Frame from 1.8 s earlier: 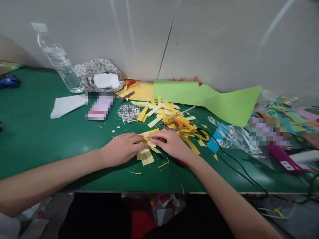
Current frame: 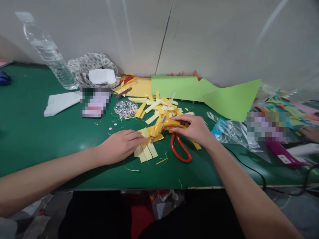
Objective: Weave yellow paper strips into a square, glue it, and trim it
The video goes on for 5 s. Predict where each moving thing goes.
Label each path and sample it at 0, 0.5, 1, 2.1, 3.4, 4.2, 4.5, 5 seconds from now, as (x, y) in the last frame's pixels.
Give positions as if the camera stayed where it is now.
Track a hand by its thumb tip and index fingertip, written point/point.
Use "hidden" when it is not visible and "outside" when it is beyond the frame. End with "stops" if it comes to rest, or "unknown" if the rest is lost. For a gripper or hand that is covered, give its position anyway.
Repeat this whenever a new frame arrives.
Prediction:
yellow hot glue gun: (166, 122) (166, 122) (166, 121) (165, 121) (165, 122) (176, 117) (177, 115) (173, 116)
right hand: (171, 129)/(170, 119) (171, 128)/(170, 120) (171, 127)/(169, 118) (172, 126)/(170, 118) (171, 127)/(168, 119) (179, 124)/(179, 114) (180, 121)/(181, 113) (178, 122)/(178, 112)

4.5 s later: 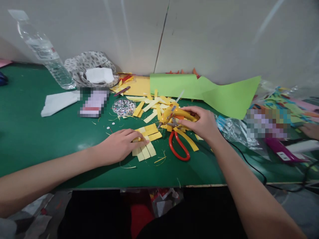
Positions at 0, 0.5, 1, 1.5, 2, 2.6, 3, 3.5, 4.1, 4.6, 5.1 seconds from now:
yellow hot glue gun: (175, 114) (171, 114) (169, 114) (184, 103) (185, 101) (181, 107) (182, 108) (181, 109) (189, 111) (190, 109) (190, 107)
left hand: (133, 145)/(149, 142) (136, 142)/(144, 138) (135, 137)/(141, 137) stops
right hand: (178, 119)/(180, 111) (176, 120)/(177, 110) (175, 119)/(175, 110) (180, 115)/(196, 96) (184, 113)/(197, 91) (179, 120)/(191, 96) (179, 118)/(194, 91) (179, 119)/(191, 95) (200, 98)/(206, 93) (202, 94)/(186, 100) (206, 93)/(198, 97)

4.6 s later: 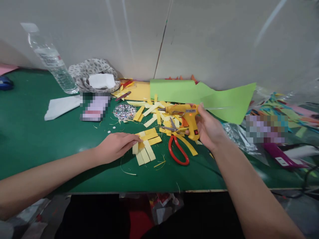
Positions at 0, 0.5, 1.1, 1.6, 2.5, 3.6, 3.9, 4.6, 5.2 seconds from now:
yellow hot glue gun: (187, 115) (188, 113) (182, 111) (171, 119) (162, 130) (166, 129) (170, 131) (169, 128) (173, 125)
left hand: (134, 142)/(141, 141) (134, 142)/(141, 141) (135, 142)/(141, 141) (160, 149)/(159, 139) (162, 135)/(173, 139) (174, 138)/(177, 141) (178, 140)/(180, 141) (176, 137)/(177, 145) (161, 163)/(159, 150)
right hand: (199, 101)/(184, 106) (202, 100)/(195, 103) (197, 103)/(195, 98) (202, 108)/(182, 102) (182, 121)/(182, 126) (207, 122)/(199, 129) (209, 123)/(202, 136) (186, 127)/(192, 125) (180, 124)/(178, 120)

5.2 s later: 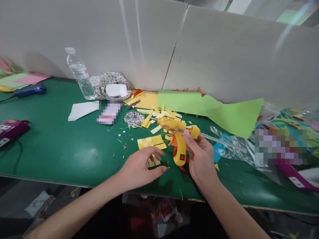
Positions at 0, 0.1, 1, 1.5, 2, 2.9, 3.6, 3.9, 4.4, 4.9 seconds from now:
yellow hot glue gun: (178, 133) (182, 132) (187, 138) (169, 149) stops
left hand: (166, 167)/(164, 155) (150, 158)/(148, 154) (146, 143)/(146, 145) (145, 140)/(148, 141) (145, 141)/(148, 142) (142, 151)/(146, 142) (144, 150)/(147, 142) (141, 152)/(147, 143) (136, 144)/(145, 143) (138, 153)/(145, 144)
right hand: (184, 132)/(182, 129) (189, 131)/(186, 128) (193, 136)/(190, 133) (169, 149)/(170, 146) (166, 150)/(169, 146) stops

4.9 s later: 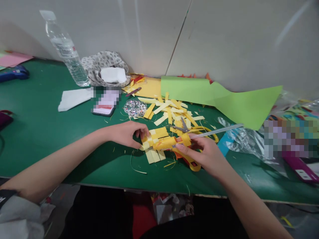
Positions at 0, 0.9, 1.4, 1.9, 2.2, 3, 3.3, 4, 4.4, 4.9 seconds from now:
yellow hot glue gun: (175, 144) (176, 145) (176, 144) (176, 145) (182, 142) (182, 143) (183, 143) (179, 144) stops
left hand: (142, 148)/(148, 138) (144, 134)/(147, 142) (146, 147)/(148, 140) (141, 150)/(149, 140) (146, 149)/(148, 139) (139, 158)/(150, 141) (147, 146)/(151, 140) (144, 132)/(150, 130) (149, 140)/(146, 139) (138, 143)/(147, 139)
right hand: (176, 145)/(176, 143) (176, 146)/(177, 144) (175, 146)/(176, 142) (176, 146)/(177, 142) (181, 144)/(181, 141) (181, 144)/(181, 140) (182, 143)/(183, 141) (178, 145)/(178, 141) stops

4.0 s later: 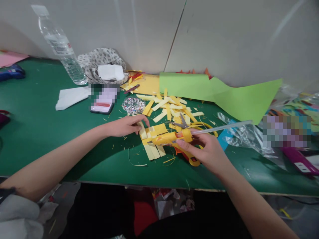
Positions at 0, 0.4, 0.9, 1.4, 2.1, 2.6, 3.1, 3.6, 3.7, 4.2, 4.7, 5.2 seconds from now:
woven yellow paper square: (154, 141) (155, 140) (154, 140) (154, 140) (154, 141) (154, 140) (155, 140) (155, 140) (154, 140) (155, 140) (151, 138) (148, 110)
yellow hot glue gun: (177, 139) (178, 139) (178, 139) (179, 139) (184, 136) (186, 135) (188, 133) (198, 125) (203, 123) (205, 120) (210, 109) (189, 120)
left hand: (143, 129)/(149, 126) (148, 136)/(145, 135) (137, 140)/(145, 136) (147, 119)/(149, 123) (148, 142)/(150, 127) (150, 144)/(151, 127) (151, 144)/(150, 127) (151, 131)/(150, 122) (144, 118)/(146, 115) (152, 136)/(147, 125) (149, 134)/(144, 125) (143, 110)/(143, 107)
right hand: (176, 140)/(177, 137) (177, 140)/(178, 138) (178, 140)/(178, 138) (178, 140)/(179, 137) (182, 137)/(181, 134) (185, 135)/(183, 133) (187, 134)/(186, 131) (204, 122)/(203, 120) (208, 119)/(207, 119) (209, 116)/(208, 116) (218, 101)/(210, 104) (197, 114)/(200, 115)

